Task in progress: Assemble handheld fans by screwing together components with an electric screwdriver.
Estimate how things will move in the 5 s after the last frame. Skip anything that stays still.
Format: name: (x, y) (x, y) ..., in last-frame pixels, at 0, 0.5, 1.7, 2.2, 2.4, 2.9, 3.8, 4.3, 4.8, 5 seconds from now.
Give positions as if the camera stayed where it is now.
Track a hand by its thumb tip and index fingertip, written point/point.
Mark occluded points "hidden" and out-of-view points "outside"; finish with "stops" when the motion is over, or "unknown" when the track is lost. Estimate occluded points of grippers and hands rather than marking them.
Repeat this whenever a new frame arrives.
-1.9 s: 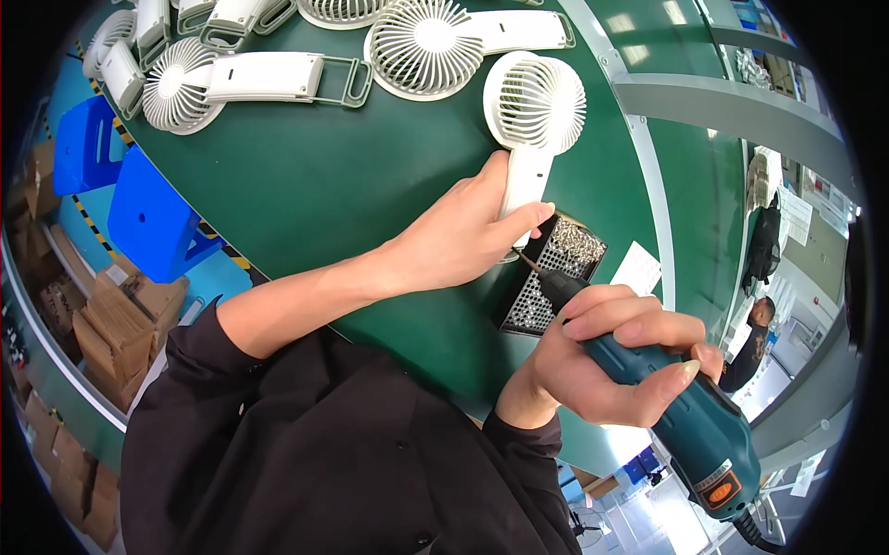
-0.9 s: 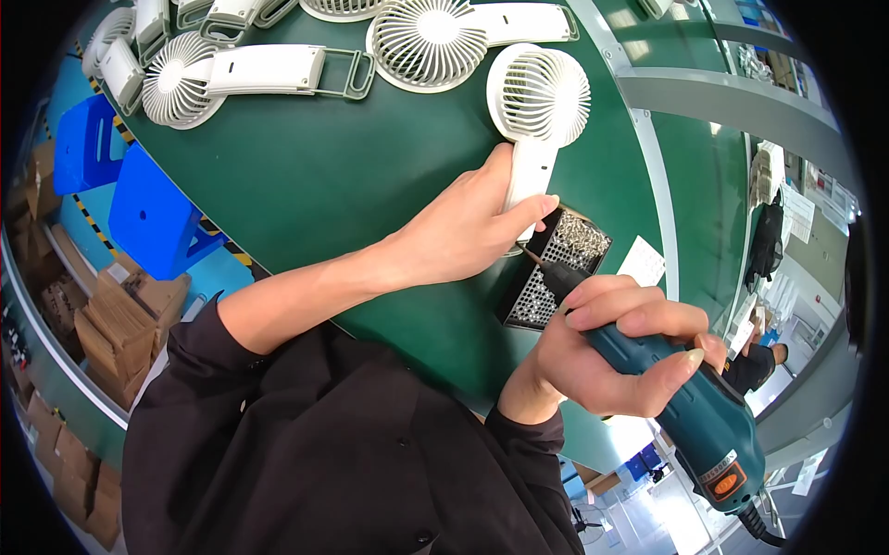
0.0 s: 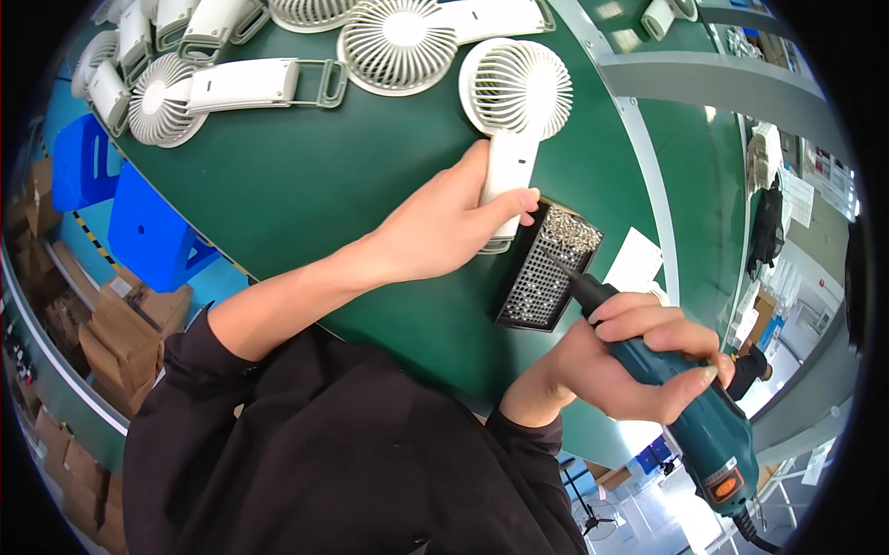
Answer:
teal electric screwdriver: (683, 402) (682, 367) (677, 367) (701, 401) (743, 356) (736, 342) (738, 396) (696, 393) (693, 362) (692, 355)
white handheld fan: (513, 135) (519, 140) (516, 134) (531, 144) (638, 223) (670, 316) (661, 296) (655, 283) stops
white handheld fan: (667, 12) (667, 12) (667, 12) (667, 12) (667, 12) (667, 12) (713, 190) (493, 153) (518, 151) (520, 148)
left hand: (531, 194)/(522, 175) (520, 189)/(522, 177) (531, 193)/(525, 175) (530, 197)/(522, 174) (597, 243)/(585, 207) (640, 310)/(626, 294) (677, 180)/(663, 180) (497, 190)/(504, 175) (518, 198)/(521, 177) (520, 192)/(521, 169)
right hand: (708, 376)/(714, 344) (689, 312)/(690, 303) (693, 339)/(705, 295) (732, 377)/(724, 339) (735, 326)/(719, 302) (692, 403)/(728, 348) (722, 361)/(739, 341) (707, 357)/(716, 333) (703, 322)/(701, 310) (700, 312)/(694, 299)

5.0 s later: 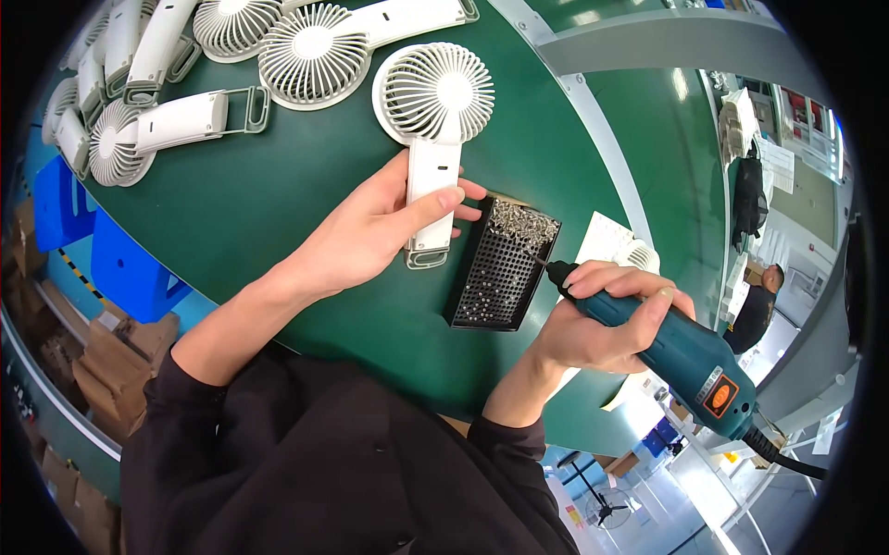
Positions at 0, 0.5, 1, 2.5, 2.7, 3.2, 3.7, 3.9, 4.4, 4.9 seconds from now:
teal electric screwdriver: (667, 343) (665, 353) (611, 413) (621, 382) (620, 386) (619, 401) (599, 402) (610, 410) (638, 391) (622, 379)
right hand: (671, 294)/(665, 280) (676, 308)/(663, 293) (648, 431)/(673, 353) (626, 342)/(639, 310) (625, 350)/(638, 316) (624, 371)/(642, 332) (599, 373)/(619, 332) (617, 390)/(636, 345) (668, 387)/(694, 321) (639, 360)/(648, 303)

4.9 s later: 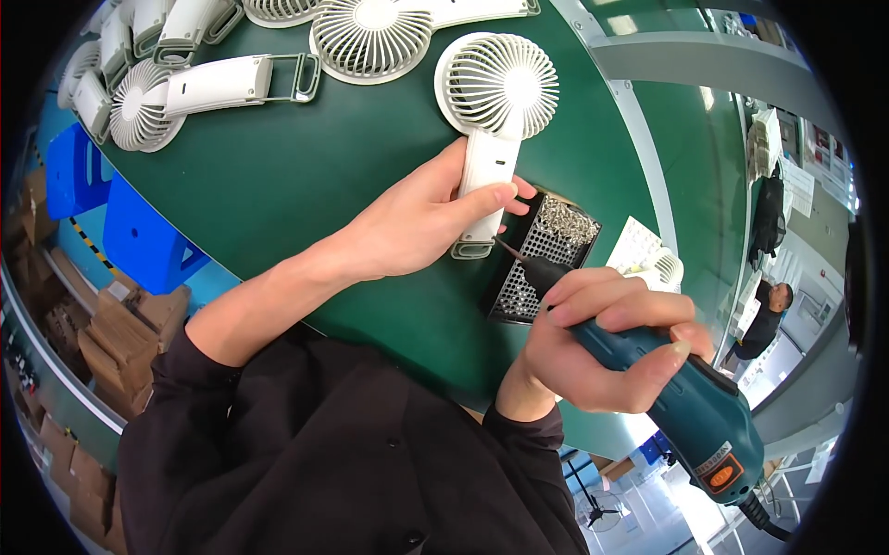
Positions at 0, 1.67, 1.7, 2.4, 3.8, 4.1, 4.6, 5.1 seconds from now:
teal electric screwdriver: (664, 386) (733, 347) (730, 347) (712, 349) (677, 373) (675, 376) (661, 423) (645, 404)
white handheld fan: (495, 135) hidden hidden (651, 251) stops
white handheld fan: hidden hidden hidden hidden (609, 249) (585, 225) (484, 167) (469, 151)
left hand: (514, 184)/(518, 165) (592, 121)/(583, 120) (576, 103)/(569, 102) outside (505, 207)/(507, 176) (508, 207)/(509, 173) (515, 208)/(510, 181) (514, 212)/(511, 185)
right hand: (680, 369)/(693, 316) (718, 320)/(723, 288) (715, 317)/(722, 286) (684, 327)/(698, 292) (679, 334)/(683, 316) (681, 337)/(676, 322) (686, 437)/(713, 379) (668, 418)/(689, 344)

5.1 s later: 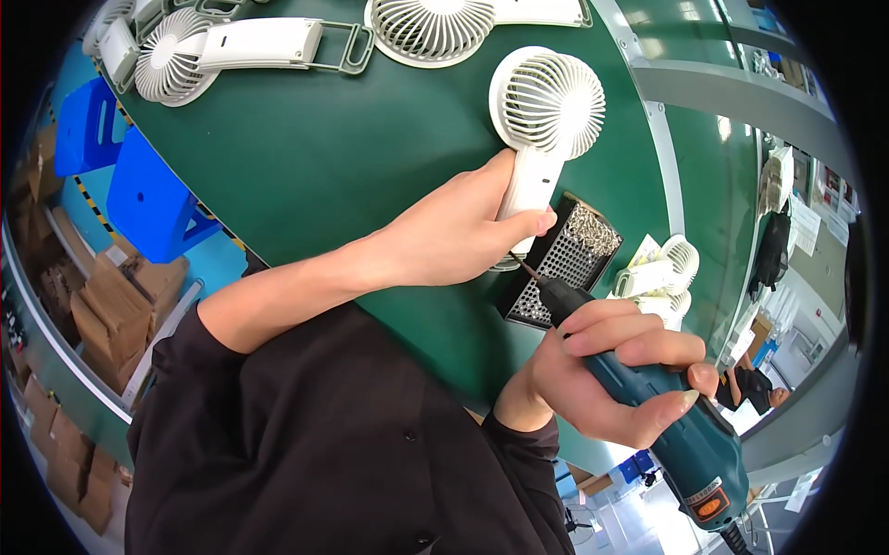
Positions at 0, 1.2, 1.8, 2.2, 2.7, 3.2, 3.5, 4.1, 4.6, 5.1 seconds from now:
teal electric screwdriver: (663, 413) (661, 413) (669, 426) (666, 421) (660, 404) (714, 408) (770, 370) (758, 332) (730, 455) (720, 490)
white handheld fan: (540, 150) (554, 160) (546, 157) (542, 153) (536, 150) (561, 161) (679, 242) (682, 323) (704, 246) (675, 232)
left hand: (544, 217)/(541, 191) (548, 209)/(541, 191) (547, 211)/(542, 192) (541, 216)/(544, 186) (540, 218)/(540, 192) (545, 216)/(541, 175) (601, 243)/(605, 205) (661, 246)/(664, 215) (603, 122)/(583, 109) (670, 251)/(713, 200)
right hand: (682, 428)/(707, 359) (673, 388)/(689, 355) (686, 423)/(704, 378) (692, 451)/(724, 384) (685, 422)/(712, 355) (756, 419)/(766, 347) (748, 363)/(761, 297) (732, 348)/(720, 276) (750, 465)/(769, 430) (738, 509)/(758, 476)

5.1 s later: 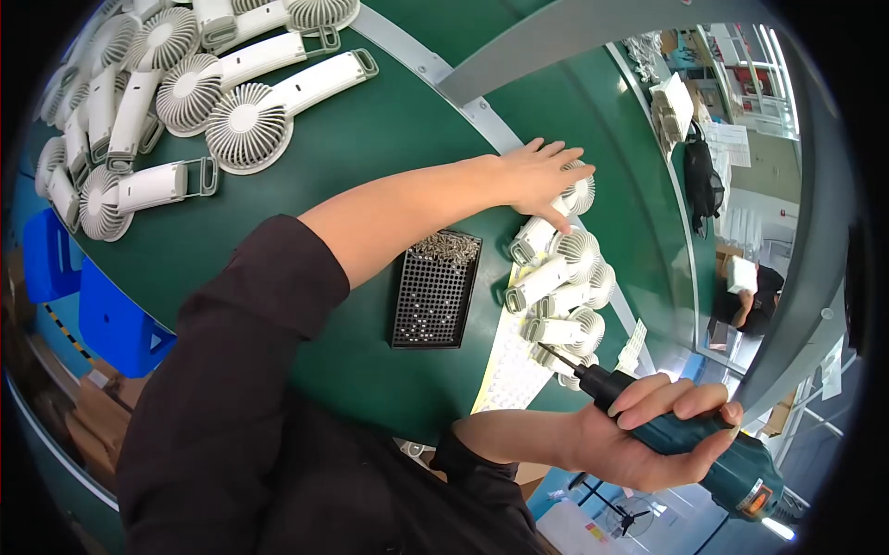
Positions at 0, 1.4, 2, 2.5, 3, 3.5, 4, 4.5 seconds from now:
teal electric screwdriver: (688, 437) (572, 390) (567, 371) (569, 394) (514, 392) (596, 417) (671, 466) (685, 476)
white handheld fan: (557, 212) (529, 242) (529, 242) (529, 242) (529, 242) (529, 242) (529, 242) hidden
white handheld fan: (282, 104) (320, 154) (340, 171) (368, 199) (372, 197) (372, 198) (514, 176) (541, 197)
left hand: (564, 231)/(590, 164) (316, 201)/(308, 161) (354, 198)/(343, 192) (386, 239)/(395, 219) (393, 246)/(397, 224) (384, 241)/(397, 216) (513, 202)/(494, 156) (530, 232)/(522, 131)
right hand: (726, 447)/(732, 401) (576, 355)/(595, 318) (564, 336)/(575, 307) (598, 390)/(590, 346) (567, 428)/(577, 339) (652, 437)/(649, 372) (703, 485)/(719, 432) (696, 463)/(709, 419)

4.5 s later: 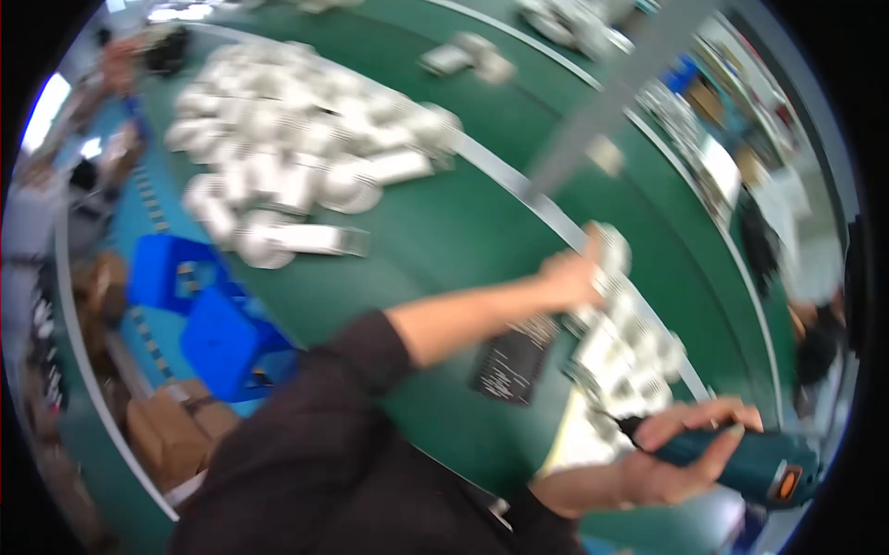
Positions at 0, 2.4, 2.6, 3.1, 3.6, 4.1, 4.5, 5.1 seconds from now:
teal electric screwdriver: (729, 458) (649, 348) (659, 362) (581, 367) (545, 343) (592, 376) (597, 407) (593, 403)
white handheld fan: (599, 273) (592, 296) stops
white handheld fan: (289, 239) (425, 305) (425, 287) (456, 264) (460, 264) (457, 265) (465, 267) (467, 268)
left hand: (596, 307)/(582, 225) (432, 318)/(432, 281) (436, 300)/(431, 272) (481, 289)/(491, 286) (483, 291)/(492, 283) (481, 292)/(490, 284) (488, 297)/(496, 290) (488, 296)/(495, 292)
right hand: (735, 437)/(742, 399) (635, 309)/(635, 310) (645, 314)/(641, 308) (604, 358)/(600, 314) (558, 328)/(566, 290) (607, 366)/(612, 332) (596, 384)/(610, 370) (586, 379)/(599, 370)

